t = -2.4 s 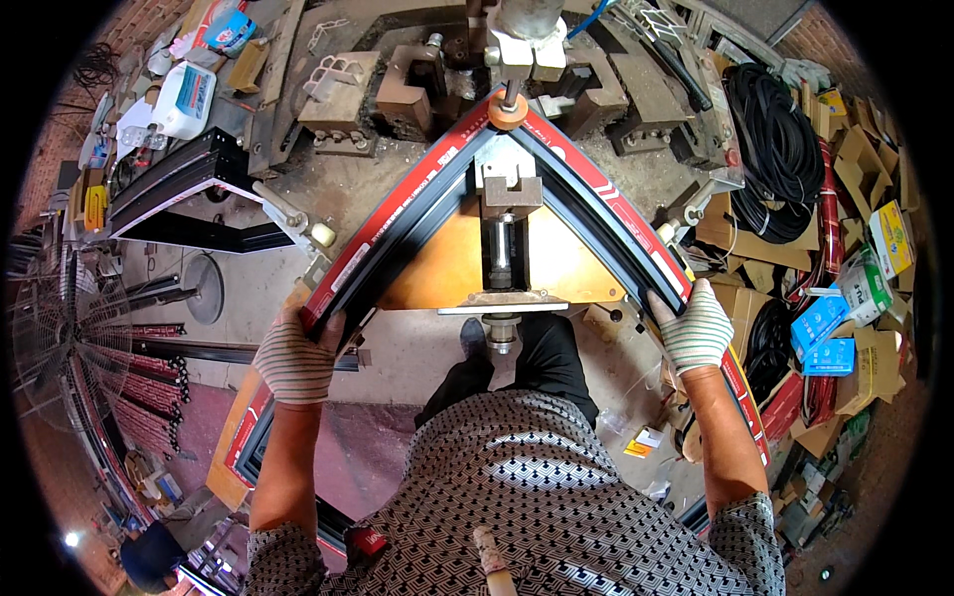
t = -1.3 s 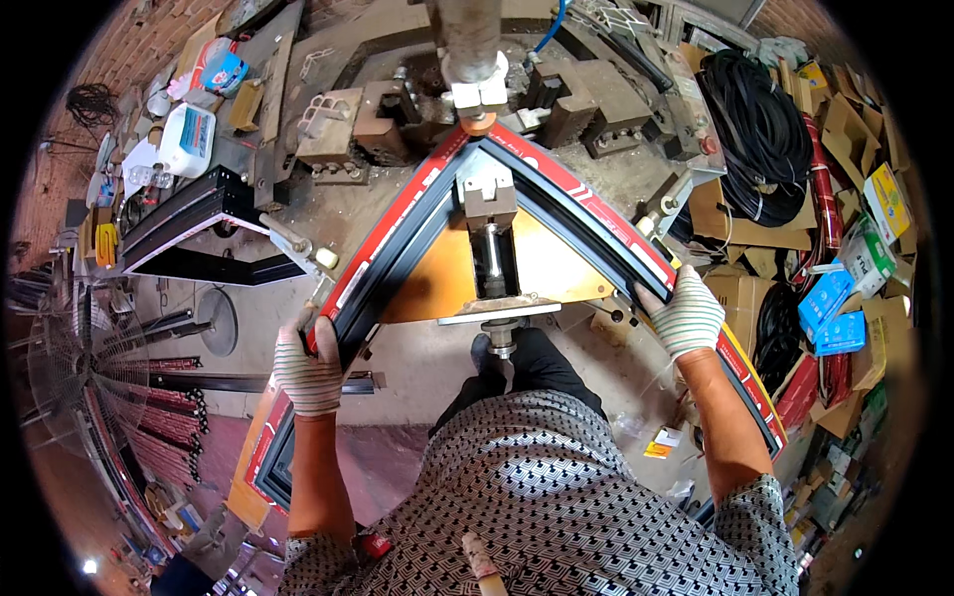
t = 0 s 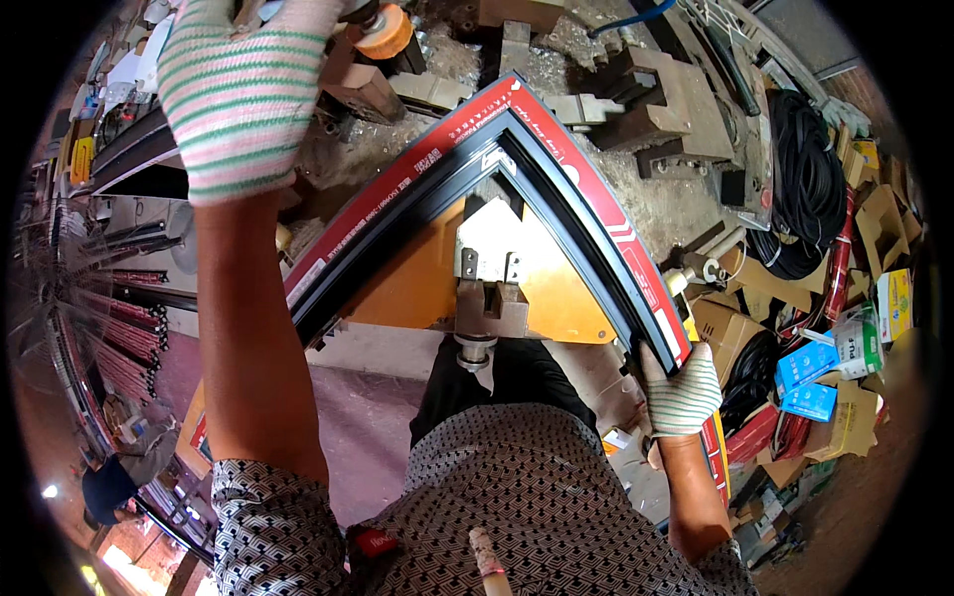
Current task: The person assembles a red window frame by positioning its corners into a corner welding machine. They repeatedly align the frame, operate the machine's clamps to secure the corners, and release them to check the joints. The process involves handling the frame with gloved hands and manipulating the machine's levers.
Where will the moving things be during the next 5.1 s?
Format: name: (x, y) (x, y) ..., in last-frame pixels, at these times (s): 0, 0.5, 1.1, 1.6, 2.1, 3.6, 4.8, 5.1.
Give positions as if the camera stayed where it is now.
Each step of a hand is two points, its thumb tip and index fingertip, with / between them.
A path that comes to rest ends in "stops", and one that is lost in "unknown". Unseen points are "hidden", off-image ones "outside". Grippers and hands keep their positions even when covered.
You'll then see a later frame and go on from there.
red and black window frame: (504, 127) (511, 127) (513, 124) (525, 122) (517, 121) (561, 119) (505, 209) (535, 166)
swivel clamp arm with cylinder and orange pad: (340, 15) outside stops
left hand: outside (278, 258)/(253, 232) (317, 276)/(294, 254) (290, 302)/(264, 281) (226, 477)/(210, 483) (230, 483)/(258, 456) (166, 349)/(208, 331) (200, 301)/(227, 308)
right hand: (646, 349)/(682, 346) (648, 357)/(683, 349) (650, 358)/(683, 352) (656, 356)/(688, 350) (661, 349)/(690, 343) (664, 397)/(706, 396) (642, 530)/(647, 529) (611, 542)/(612, 543)

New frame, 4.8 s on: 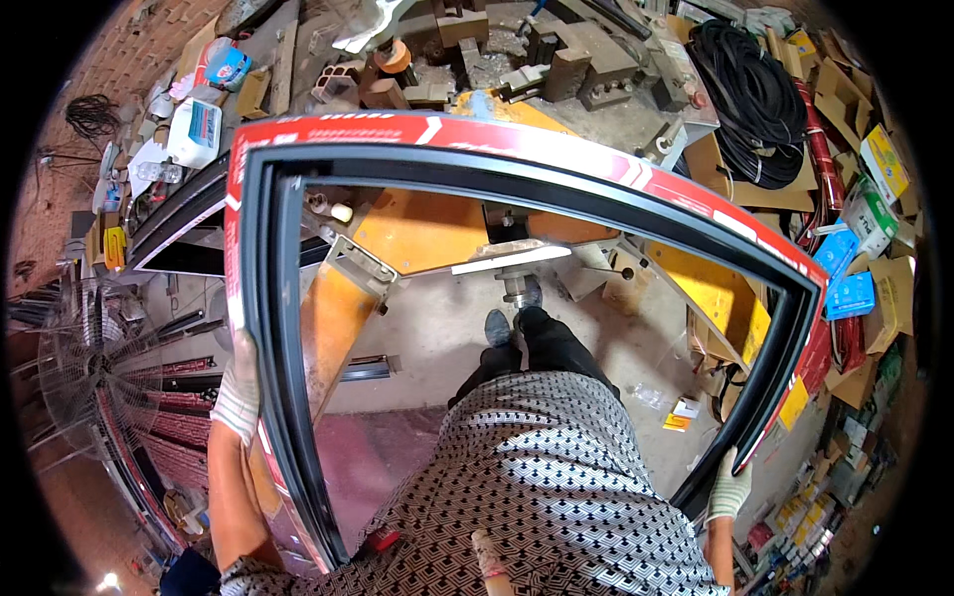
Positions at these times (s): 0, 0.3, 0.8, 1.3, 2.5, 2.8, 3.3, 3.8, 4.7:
red and black window frame: (499, 161) (511, 130) (485, 85) (482, 111) (476, 113) (476, 113) (474, 112) (605, 188) (602, 192)
left hand: (236, 333)/(272, 336) (278, 259)/(293, 297) (370, 189)/(354, 216) (382, 215)/(348, 239) (377, 226)/(345, 245) (381, 223)/(351, 238) (385, 227)/(351, 242) (373, 222)/(344, 235) (388, 219)/(353, 227)
right hand: (733, 449)/(738, 452) (707, 481)/(709, 486) (662, 509)/(679, 508) (652, 511)/(668, 517) (675, 495)/(678, 504) (681, 495)/(685, 499) (695, 482)/(693, 486) (732, 405)/(748, 415) (709, 303)/(736, 293)

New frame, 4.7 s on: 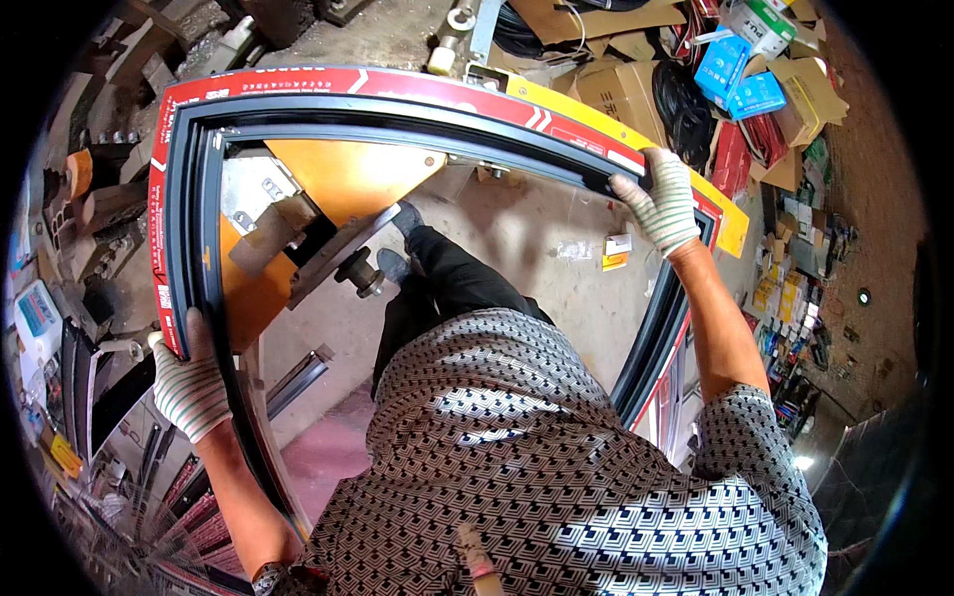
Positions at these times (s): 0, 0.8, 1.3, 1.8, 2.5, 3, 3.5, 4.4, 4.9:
red and black window frame: (402, 116) (390, 111) (331, 101) (201, 109) (206, 105) (208, 104) (212, 103) (191, 111) (191, 108)
left hand: (194, 309)/(177, 332) (193, 303)/(178, 333) (200, 308)/(181, 336) (207, 314)/(186, 342) (217, 331)/(194, 359) (216, 333)/(193, 363) (217, 339)/(193, 369) (208, 305)/(178, 334) (203, 292)/(176, 322)
right hand: (609, 182)/(640, 155) (612, 169)/(631, 154) (585, 126)/(596, 115) (504, 136)/(543, 108) (526, 142)/(548, 115) (508, 140)/(546, 115) (518, 138)/(551, 112) (368, 114)/(389, 64) (317, 112)/(367, 68)

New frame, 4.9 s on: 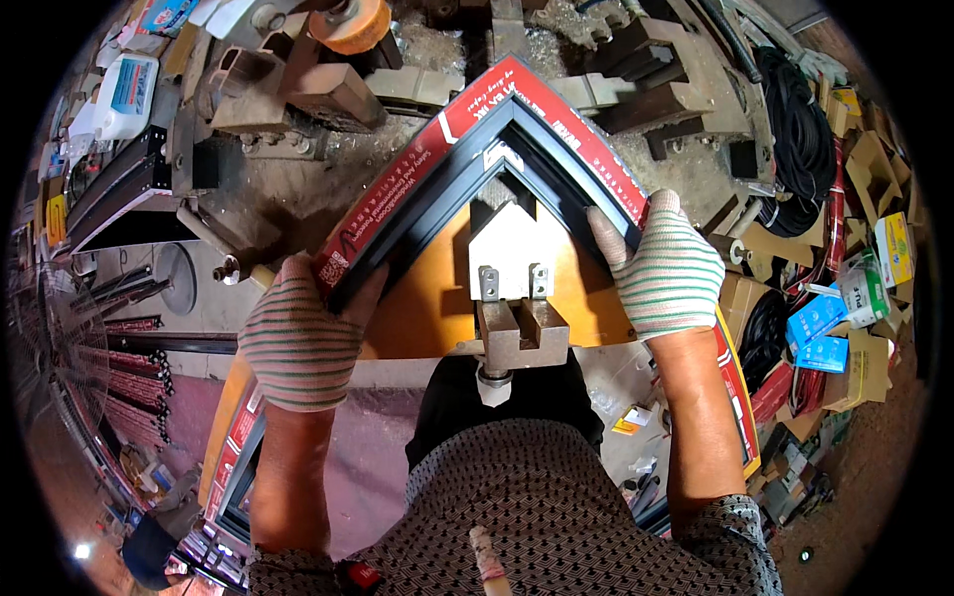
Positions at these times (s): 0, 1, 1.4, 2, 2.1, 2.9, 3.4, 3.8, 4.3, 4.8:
left hand: (376, 271)/(319, 269) (376, 273)/(321, 277) (371, 279)/(318, 272) (370, 276)/(317, 268) (369, 280)/(316, 269) (312, 359)/(277, 333) (324, 361)/(282, 322) (323, 363)/(281, 328) (328, 357)/(285, 334) (328, 353)/(280, 351)

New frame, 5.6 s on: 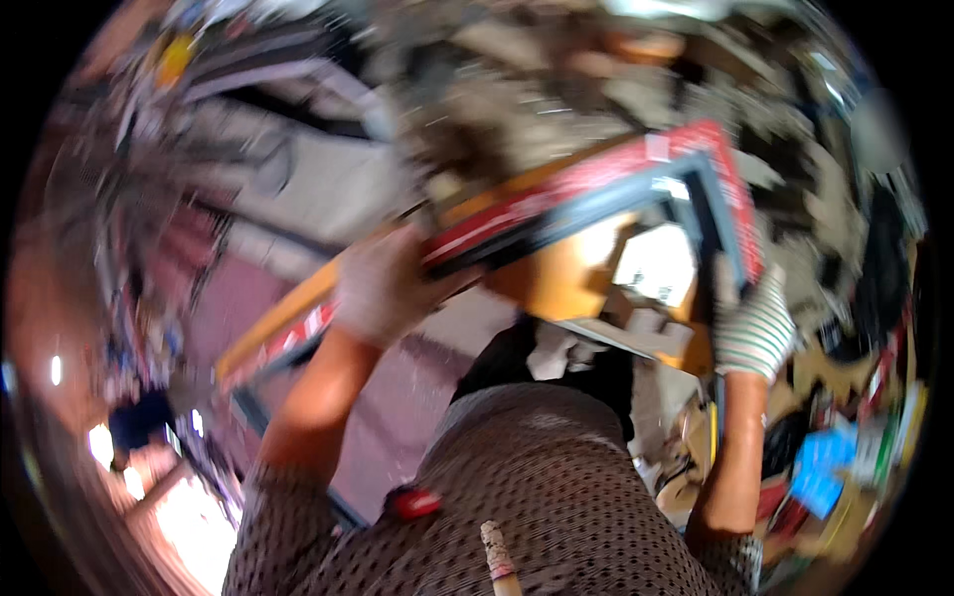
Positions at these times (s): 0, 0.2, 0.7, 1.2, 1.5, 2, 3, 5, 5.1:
red and black window frame: (686, 161) (507, 239) (606, 192) (684, 162) (683, 158) (678, 157) (686, 154) (676, 150) (676, 150)
swivel clamp arm with cylinder and orange pad: (656, 18) (656, 18) (656, 18) (656, 18) outside (765, 75) (792, 95) (815, 139) (815, 139)
left hand: (472, 273)/(426, 253) (478, 270)/(426, 251) (488, 269)/(431, 252) (483, 261)/(426, 243) (483, 262)/(425, 229) (477, 258)/(428, 233) (476, 260)/(424, 241) (462, 259)/(407, 249) (462, 259)/(407, 249)
right hand: (720, 261)/(755, 271) (735, 254)/(772, 252) (727, 252)/(763, 271) (745, 159)/(793, 143) unknown

